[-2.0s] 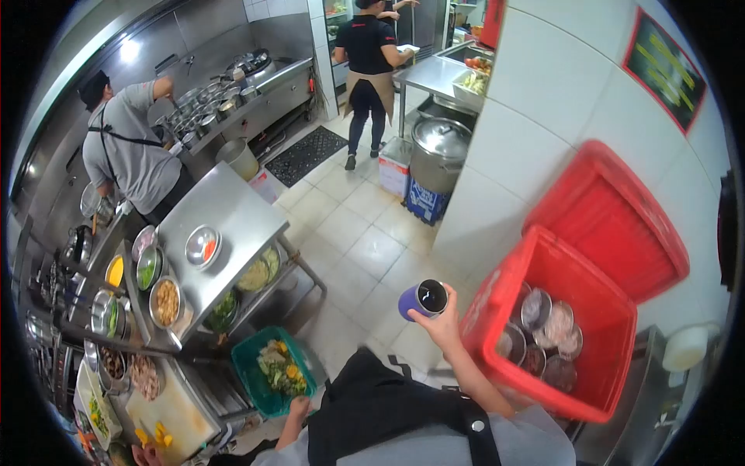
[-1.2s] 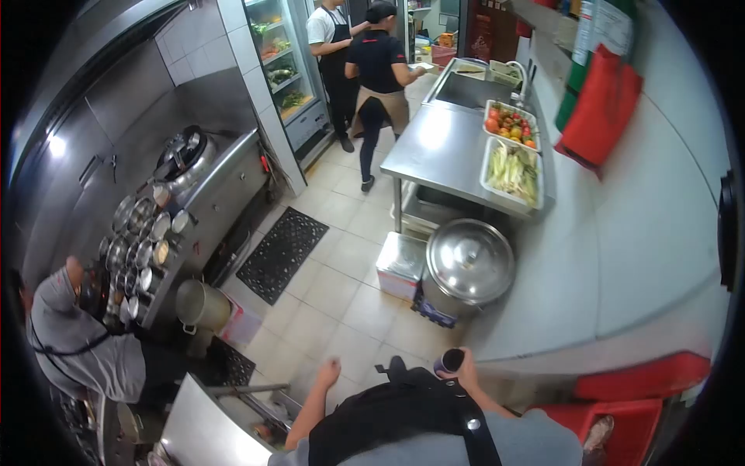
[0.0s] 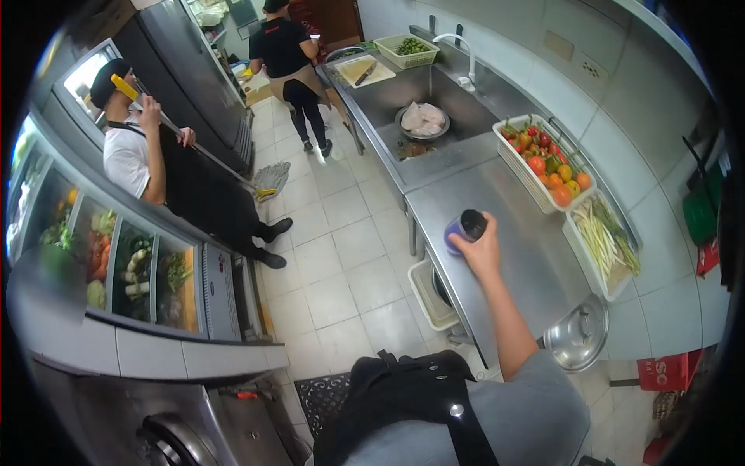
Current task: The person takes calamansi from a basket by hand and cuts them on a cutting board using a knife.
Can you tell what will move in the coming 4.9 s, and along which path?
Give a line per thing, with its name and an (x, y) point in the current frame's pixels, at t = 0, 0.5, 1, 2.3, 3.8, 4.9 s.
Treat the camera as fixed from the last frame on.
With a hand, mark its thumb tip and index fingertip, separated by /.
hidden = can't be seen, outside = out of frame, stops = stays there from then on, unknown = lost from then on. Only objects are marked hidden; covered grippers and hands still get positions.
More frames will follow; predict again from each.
purple tumbler cup: (464, 231) (495, 167) stops
black-handled kitchen knife: (365, 73) (365, 73) (365, 73) (367, 69) (367, 57) (355, 63)
left hand: (339, 407)/(338, 412) (260, 291)/(255, 291) (294, 165)/(296, 165) (382, 32)/(385, 32) (351, 55)/(355, 52) (354, 65)/(357, 63)
right hand: (454, 235)/(486, 212) (478, 157)/(511, 153) (385, 91)/(390, 87) (356, 74)/(362, 75) (354, 55)/(357, 56) (344, 70)/(355, 63)

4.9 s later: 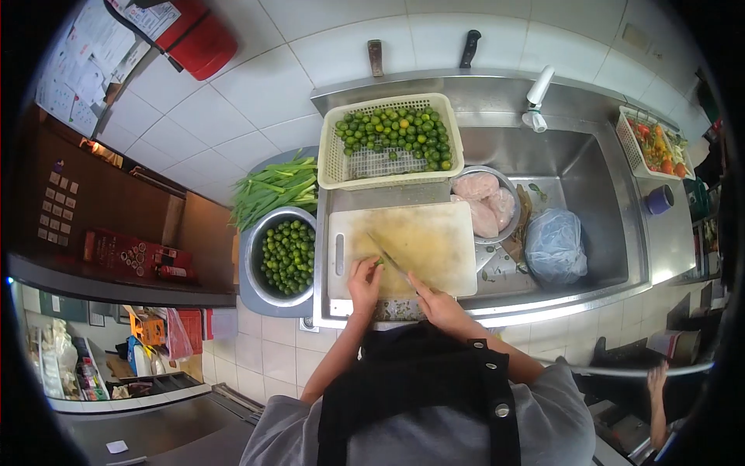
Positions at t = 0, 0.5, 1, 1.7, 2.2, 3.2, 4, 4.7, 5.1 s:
black-handled kitchen knife: (393, 263) (394, 267) (382, 260) (406, 250) (416, 258) (380, 230) (391, 234) (394, 259) (391, 264)
small green calamansi: hidden hidden hidden hidden hidden (391, 275) (396, 270) (375, 256) (377, 253)
left hand: (380, 265)/(377, 254) (379, 263)/(375, 254) (380, 263)/(375, 254) (339, 197)/(321, 174) (394, 153)/(395, 144) (391, 279)/(389, 266) (394, 274)/(395, 261) (378, 258)/(374, 248) (377, 257)/(373, 250)
right hand: (418, 298)/(414, 267) (422, 303)/(415, 273) (408, 286)/(400, 260) (430, 281)/(423, 255) (439, 293)/(434, 268) (397, 271)/(404, 268) (401, 270)/(407, 270) (417, 289)/(413, 262) (415, 295)/(411, 266)

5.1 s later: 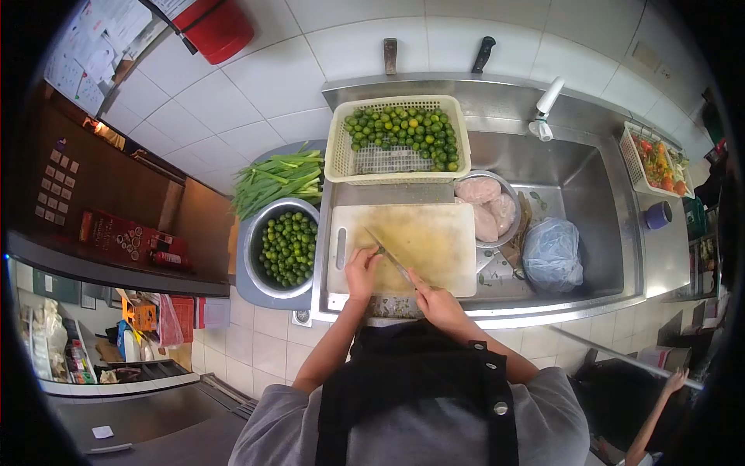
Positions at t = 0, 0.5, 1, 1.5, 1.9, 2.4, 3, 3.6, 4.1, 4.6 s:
black-handled kitchen knife: (395, 260) (382, 251) (426, 234) (420, 306) (413, 298) (436, 243) (410, 213) (416, 224) (403, 239) (394, 264)
small green calamansi: hidden hidden hidden hidden hidden (410, 173) (401, 264) (391, 266) (381, 260) (384, 260)
left hand: (379, 253)/(375, 246) (378, 253)/(374, 247) (311, 237)/(301, 225) (406, 167)/(403, 156) (446, 160)/(443, 147) (404, 176)/(409, 157) (400, 270)/(402, 253) (389, 269)/(391, 252) (383, 264)/(378, 252) (386, 264)/(380, 255)
right hand: (416, 292)/(413, 263) (403, 278)/(398, 251) (450, 259)/(443, 239) (448, 312)/(425, 299) (449, 319)/(430, 302) (452, 285)/(447, 270) (409, 266)/(414, 260) (422, 271)/(423, 265) (421, 278)/(416, 253) (418, 296)/(411, 269)

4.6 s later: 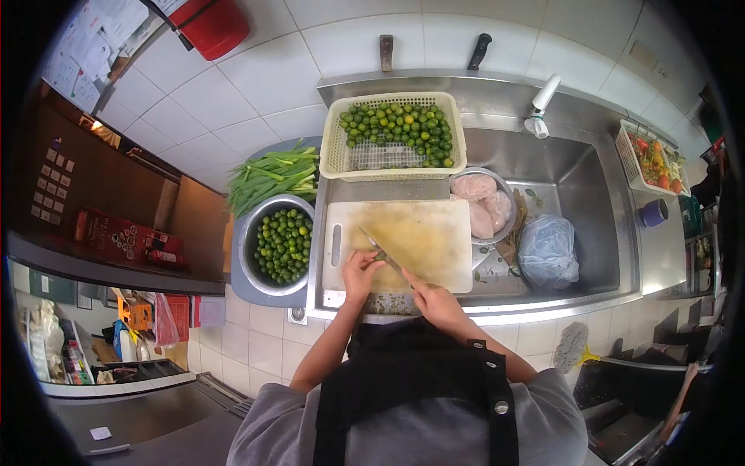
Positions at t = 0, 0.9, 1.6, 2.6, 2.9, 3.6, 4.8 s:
black-handled kitchen knife: (390, 260) (378, 252) (395, 243) (411, 243) (409, 247) (410, 243) (424, 229)
small green calamansi: (380, 256) (378, 256) (361, 251) hidden hidden hidden hidden
small green calamansi: hidden hidden hidden hidden hidden (359, 162) (363, 285)
left hand: (382, 260)/(376, 252) (381, 259)/(374, 251) (363, 260)/(355, 246) (331, 195)/(325, 178) (384, 143)/(385, 134) (355, 166)/(354, 152) (368, 287)/(360, 277)
right hand: (414, 292)/(406, 265) (403, 278)/(391, 249) (420, 280)/(414, 251) (432, 273)/(428, 247) (429, 276)/(424, 252) (429, 272)/(424, 245) (441, 253)/(433, 228)

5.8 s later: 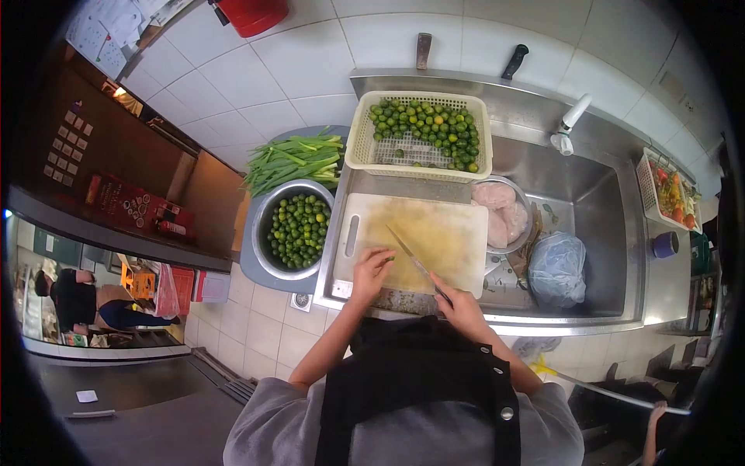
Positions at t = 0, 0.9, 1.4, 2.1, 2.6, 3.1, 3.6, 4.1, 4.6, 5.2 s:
black-handled kitchen knife: (418, 264) (413, 268) (404, 260) (427, 248) (432, 244) (432, 245) (418, 225) (409, 235) (414, 234) (403, 235)
small green calamansi: hidden hidden hidden hidden hidden (395, 187) (409, 268) (410, 277) (400, 267) (404, 269)
left hand: (390, 261)/(392, 250) (394, 256)/(391, 247) (393, 256)/(390, 248) (341, 177)/(332, 163) (399, 155)/(403, 150) (387, 184)/(391, 176) (411, 273)/(412, 258) (407, 280)/(408, 266) (397, 271)/(397, 254) (399, 273)/(401, 258)
right hand: (438, 295)/(433, 270) (437, 303)/(430, 278) (421, 284)/(416, 260) (448, 280)/(442, 256) (448, 278)/(446, 253) (447, 276)/(446, 251) (416, 263)/(419, 270) (415, 276)/(416, 276) (414, 276)/(421, 270) (406, 276)/(415, 275)

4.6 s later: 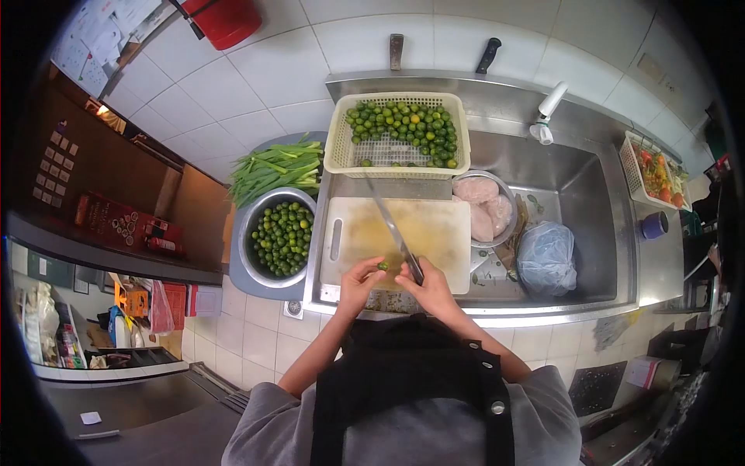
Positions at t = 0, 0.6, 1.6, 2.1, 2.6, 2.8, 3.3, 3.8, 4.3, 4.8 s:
black-handled kitchen knife: (396, 233) (384, 235) (385, 263) (372, 253) (400, 249) (393, 254) (396, 249) (406, 198) (375, 211) (390, 255)
small green calamansi: (384, 267) (389, 269) (372, 257) (370, 258) hidden hidden hidden hidden hidden hidden
small green calamansi: hidden hidden hidden hidden hidden hidden hidden (369, 226) (382, 261) (370, 256)
left hand: (382, 272)/(381, 255) (384, 273)/(385, 258) (373, 261)/(367, 252) (373, 260)/(367, 252) (298, 216)/(281, 199) (346, 159)/(343, 144) (368, 144)/(376, 129) (372, 234)/(364, 214) (381, 266)/(380, 248) (371, 260)/(364, 247)
right hand: (398, 275)/(405, 269) (390, 275)/(399, 274) (404, 289)/(412, 285) (385, 271)/(396, 270) (418, 270)/(425, 266) (414, 274)/(424, 262) (417, 273)/(425, 260) (406, 244)/(415, 247) (389, 256)/(390, 254) (411, 282)/(412, 263)

